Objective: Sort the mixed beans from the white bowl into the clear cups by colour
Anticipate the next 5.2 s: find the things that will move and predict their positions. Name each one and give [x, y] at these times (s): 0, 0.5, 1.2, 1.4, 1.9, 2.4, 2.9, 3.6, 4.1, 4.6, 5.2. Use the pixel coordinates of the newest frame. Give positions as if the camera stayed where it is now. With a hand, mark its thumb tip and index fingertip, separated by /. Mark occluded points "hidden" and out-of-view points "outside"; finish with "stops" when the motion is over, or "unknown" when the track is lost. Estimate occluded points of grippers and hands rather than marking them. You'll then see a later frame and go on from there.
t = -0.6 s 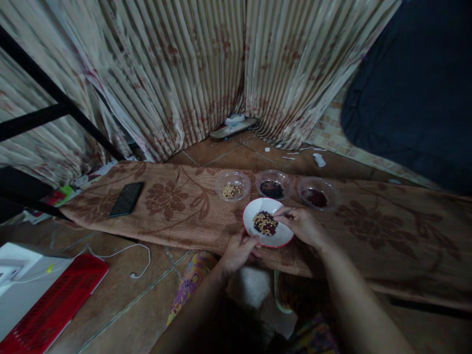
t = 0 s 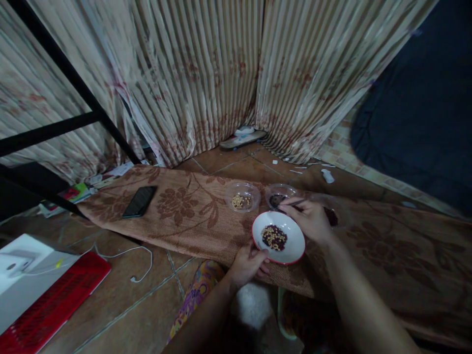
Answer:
small metal spoon: [292, 204] [282, 196] [299, 225] [298, 225] [296, 226] [295, 226] [294, 226] [295, 227] [284, 202] [290, 207] [302, 228]
right hand: [280, 206]/[278, 207] [272, 198]/[271, 198] [292, 226]/[289, 227] [290, 227]/[288, 228] [288, 227]/[285, 228] [288, 228]/[285, 228] [287, 228]/[285, 229] [288, 228]/[285, 229] [275, 203]/[272, 205] [282, 210]/[281, 210] [294, 230]/[291, 230]

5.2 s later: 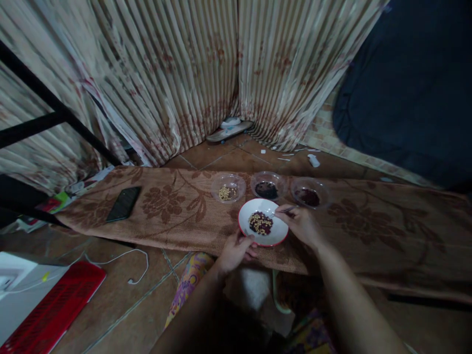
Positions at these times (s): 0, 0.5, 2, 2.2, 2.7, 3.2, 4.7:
small metal spoon: [284, 211] [281, 213] [273, 198] [248, 180] [283, 202] [287, 212] [332, 195]
right hand: [276, 214]/[275, 215] [274, 216]/[273, 216] [265, 199]/[264, 200] [242, 184]/[241, 185] [274, 203]/[273, 203] [279, 213]/[277, 213] [321, 192]/[320, 194]

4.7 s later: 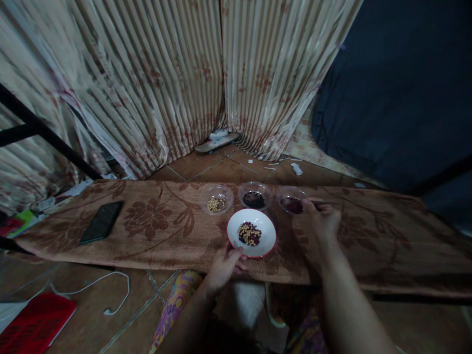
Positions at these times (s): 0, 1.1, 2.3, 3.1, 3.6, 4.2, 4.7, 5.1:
small metal spoon: [313, 204] [274, 223] [272, 223] [272, 223] [277, 219] [307, 203] [275, 223] [274, 224]
right hand: [303, 201]/[303, 202] [266, 225]/[266, 227] [265, 226]/[265, 227] [265, 226]/[264, 228] [271, 220]/[270, 221] [298, 203]/[298, 204] [268, 227]/[268, 229] [266, 227]/[266, 230]

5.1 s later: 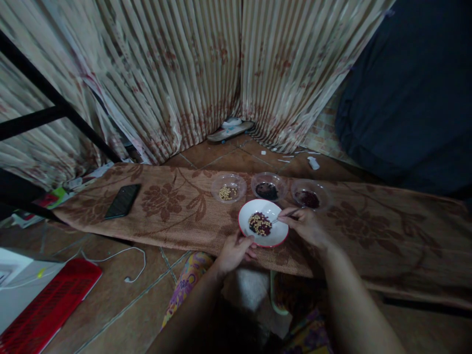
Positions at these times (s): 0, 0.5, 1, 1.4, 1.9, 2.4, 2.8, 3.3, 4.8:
small metal spoon: [287, 215] [287, 215] [286, 215] [325, 198] [333, 199] [289, 213] stops
right hand: [279, 218]/[279, 221] [278, 218]/[278, 222] [279, 217]/[278, 219] [317, 197]/[316, 198] [326, 195]/[324, 197] [282, 215]/[280, 217] [278, 218]/[277, 220] stops

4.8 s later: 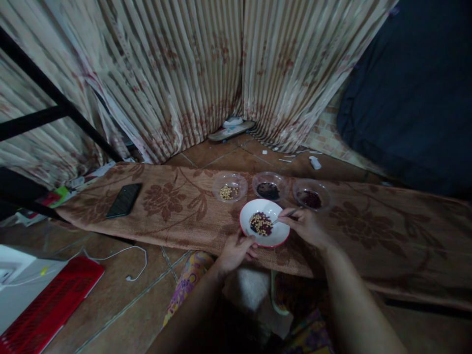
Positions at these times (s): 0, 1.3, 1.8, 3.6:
small metal spoon: [288, 215] [338, 203] [288, 210] [328, 200]
right hand: [279, 218]/[278, 221] [330, 198]/[329, 201] [281, 213]/[279, 214] [321, 199]/[320, 199]

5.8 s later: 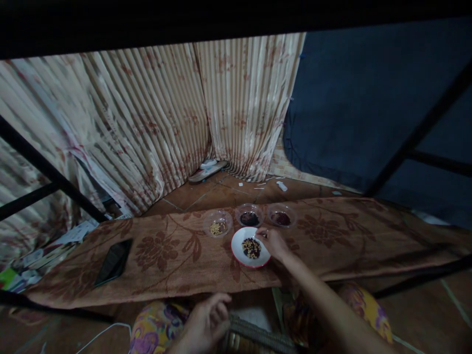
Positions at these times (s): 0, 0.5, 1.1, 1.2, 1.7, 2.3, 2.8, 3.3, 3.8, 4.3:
small metal spoon: [260, 235] [259, 240] [262, 247] [264, 245] [267, 245] [267, 247] [267, 248] [269, 246] [271, 214] [270, 216]
left hand: [228, 302]/[228, 291] [244, 253]/[244, 254] [246, 261]/[248, 255] stops
right hand: [256, 236]/[255, 237] [256, 241]/[254, 242] [257, 248]/[255, 248] [258, 247]/[257, 246] [261, 246]/[261, 246] [261, 247]/[261, 248] [262, 249]/[262, 250] [263, 246]/[262, 245] [261, 211]/[263, 215] [262, 212]/[263, 213]

